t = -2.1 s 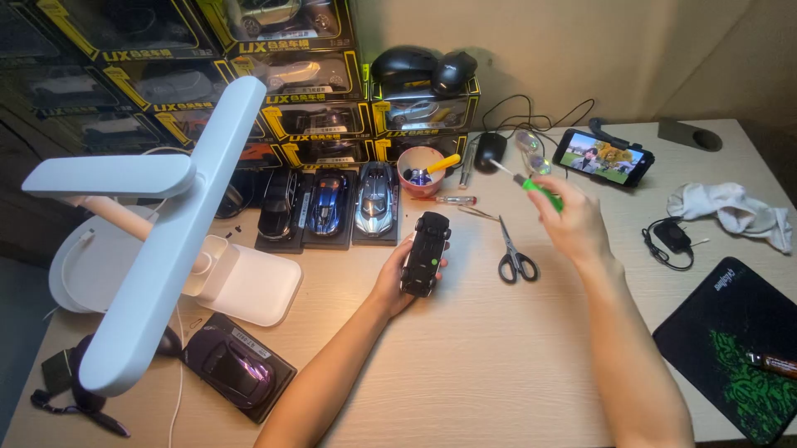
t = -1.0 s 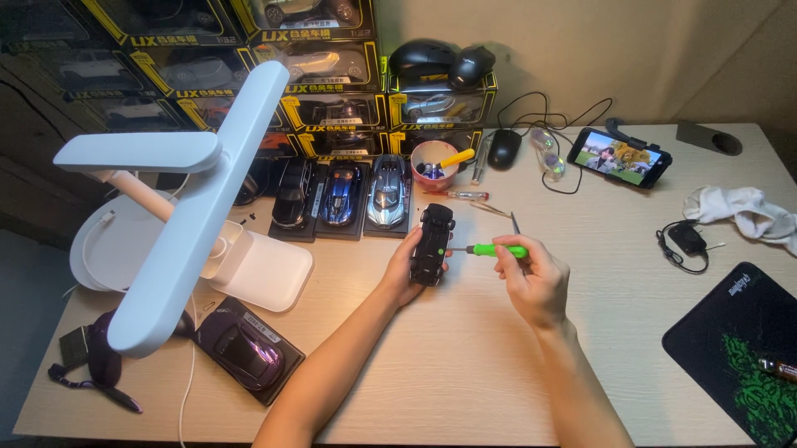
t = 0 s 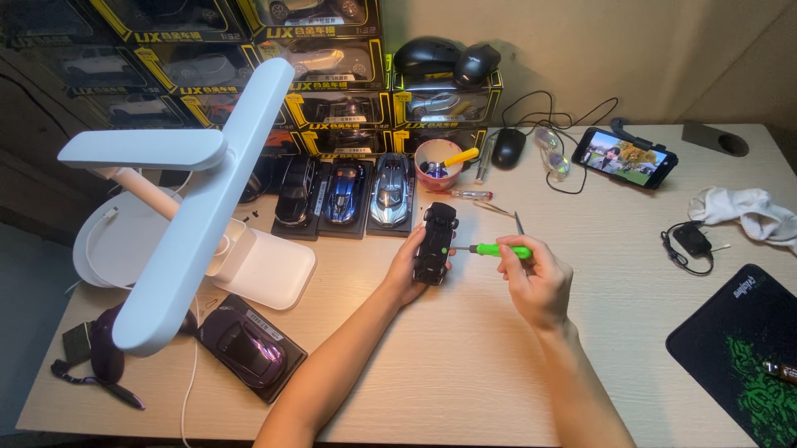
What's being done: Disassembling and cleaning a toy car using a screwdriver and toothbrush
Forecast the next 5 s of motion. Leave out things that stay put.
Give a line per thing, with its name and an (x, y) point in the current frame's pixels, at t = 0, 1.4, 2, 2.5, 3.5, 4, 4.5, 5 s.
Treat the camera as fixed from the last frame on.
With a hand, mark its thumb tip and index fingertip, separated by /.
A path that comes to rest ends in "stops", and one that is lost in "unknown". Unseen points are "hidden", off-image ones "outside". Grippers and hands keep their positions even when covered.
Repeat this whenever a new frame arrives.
right hand: (506, 244)/(505, 241) (516, 255)/(514, 238) (518, 254)/(517, 225) (527, 247)/(520, 230) (509, 254)/(517, 225) (513, 253)/(513, 229) (512, 256)/(522, 223) (509, 261)/(523, 219)

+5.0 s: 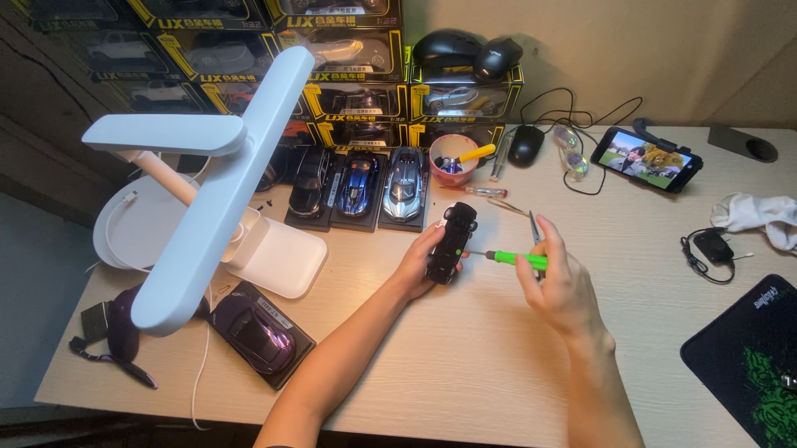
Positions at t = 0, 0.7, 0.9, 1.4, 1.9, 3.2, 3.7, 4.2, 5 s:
white toy car with black underside: (451, 243) (448, 241) (450, 242) (450, 242) (449, 241) (436, 232) (440, 234) (437, 232) (444, 235)
green-handled screwdriver: (506, 258) (505, 258) (507, 259) (507, 258) (526, 253) (490, 266) (539, 255) (485, 273) (478, 286)
left hand: (446, 228)/(457, 218) (444, 226)/(454, 218) (445, 226)/(455, 218) (445, 226)/(455, 217) (444, 226)/(454, 217) (424, 216)/(436, 207) (421, 213)/(457, 213) (423, 218)/(438, 214) (431, 221)/(442, 217)
right hand: (522, 260)/(539, 218) (525, 264)/(538, 221) (529, 255)/(533, 226) (529, 252)/(540, 222) (541, 246)/(555, 228) (487, 266)/(487, 268) (521, 239)/(531, 254) (488, 268)/(489, 270) (472, 292)/(470, 289)

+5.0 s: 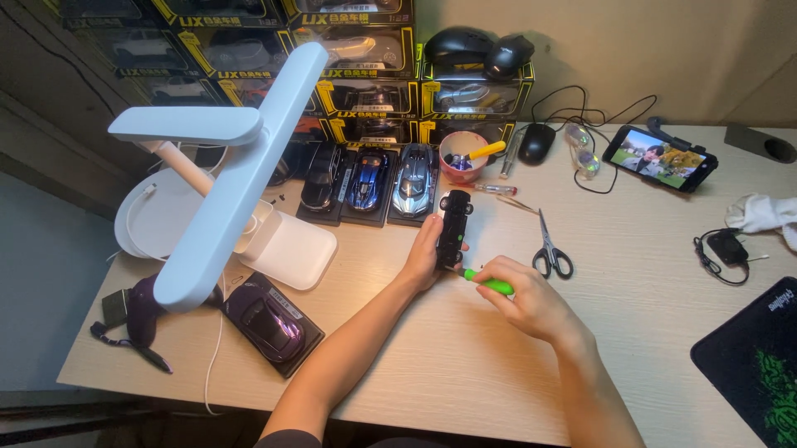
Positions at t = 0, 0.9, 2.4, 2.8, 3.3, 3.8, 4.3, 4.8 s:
white toy car with black underside: (452, 230) (438, 236) (435, 229) (440, 232) stops
green-handled screwdriver: (484, 280) (464, 272) (470, 270) (474, 275) stops
left hand: (440, 217)/(450, 213) (431, 217)/(440, 224) (424, 218)/(433, 214) (428, 220)/(437, 213) (429, 221)/(441, 217) stops
right hand: (478, 285)/(476, 283) (468, 279)/(463, 266) (476, 280)/(472, 266) (484, 272)/(498, 288) (477, 284)/(480, 252) (480, 283)/(486, 280) (480, 284)/(487, 279) (485, 275)/(498, 281)

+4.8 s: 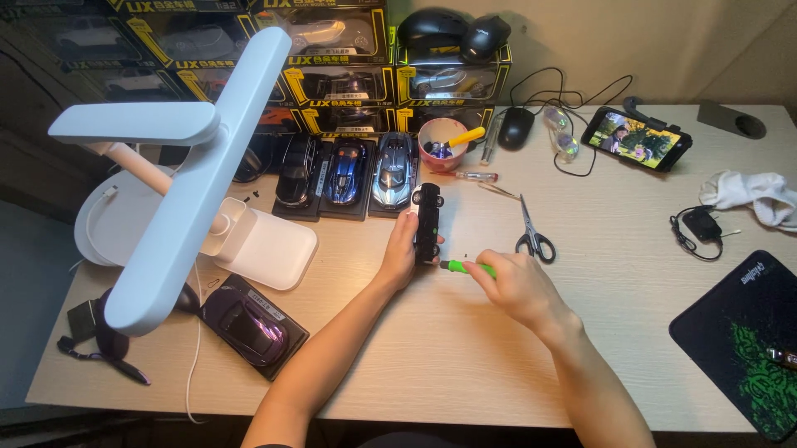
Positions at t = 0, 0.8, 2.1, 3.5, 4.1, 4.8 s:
right hand: (468, 267)/(481, 272) (476, 270)/(456, 258) (464, 271)/(462, 271) (462, 276)/(474, 259) (463, 272)/(478, 251) (468, 255)/(487, 273)

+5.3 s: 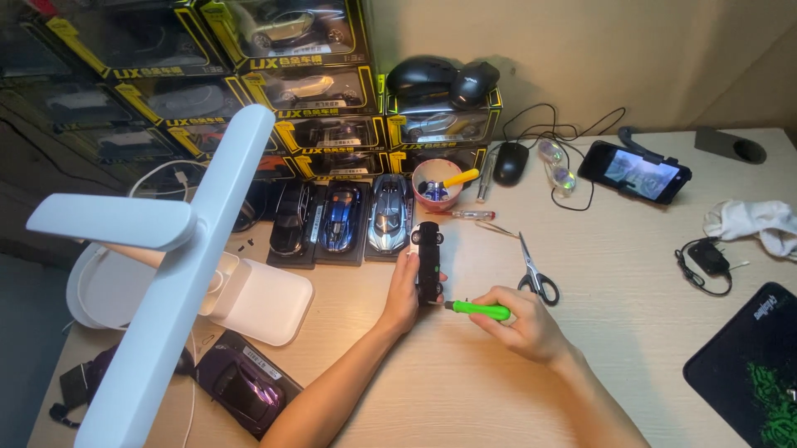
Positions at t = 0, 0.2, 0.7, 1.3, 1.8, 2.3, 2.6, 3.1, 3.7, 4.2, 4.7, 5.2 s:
white toy car with black underside: (427, 263) (428, 263) (435, 265) (427, 277) (422, 279) (420, 272) (428, 275) (429, 270) (432, 273) (438, 293) (444, 299) (445, 311)
green-handled screwdriver: (470, 307) (473, 305) (476, 316) (470, 329) (473, 323) (465, 324) (476, 325) (474, 324) (501, 311) (514, 279) (515, 286) (508, 293)
left hand: (414, 252)/(423, 243) (414, 253)/(425, 243) (427, 257)/(434, 248) (418, 272)/(426, 258) (407, 272)/(418, 257) (411, 267)/(416, 252) (419, 267)/(426, 253) (418, 267)/(424, 252) (421, 267)/(430, 255) (431, 282)/(436, 254) (442, 297)/(447, 265) (445, 304)/(455, 272)
right hand: (474, 313)/(475, 309) (474, 310)/(475, 302) (483, 312)/(488, 313) (474, 321)/(478, 329) (472, 322)/(487, 316) (475, 334)/(479, 331) (489, 333)/(491, 328) (488, 329)/(488, 322) (523, 302)/(521, 306) (538, 281)/(531, 280) (535, 288)/(530, 292) (518, 302)/(514, 289)

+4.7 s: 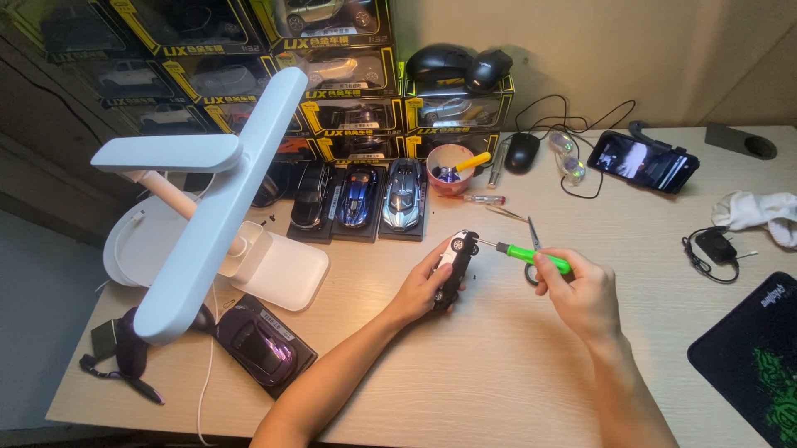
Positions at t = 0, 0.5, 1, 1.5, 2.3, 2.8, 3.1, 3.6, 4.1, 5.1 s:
white toy car with black underside: (453, 269) (455, 277) (454, 274) (455, 271) (441, 278) (437, 277) (434, 274) (428, 269) stops
green-handled screwdriver: (522, 254) (515, 261) (515, 260) (518, 253) (499, 263) (498, 272) (496, 265) stops
left hand: (452, 265)/(457, 237) (454, 269)/(465, 241) (453, 266)/(461, 241) (454, 263)/(459, 238) (444, 271)/(449, 245) (440, 269)/(445, 244) (441, 271)/(446, 246) (432, 264)/(436, 240) stops
right hand: (542, 255)/(537, 260) (525, 269)/(521, 257) (538, 254)/(533, 276) (522, 263)/(537, 248) (516, 263)/(514, 284) (512, 262)/(498, 292) (496, 273)/(493, 259) (498, 270)/(497, 256) (498, 272)/(495, 258) (494, 273)/(490, 260)

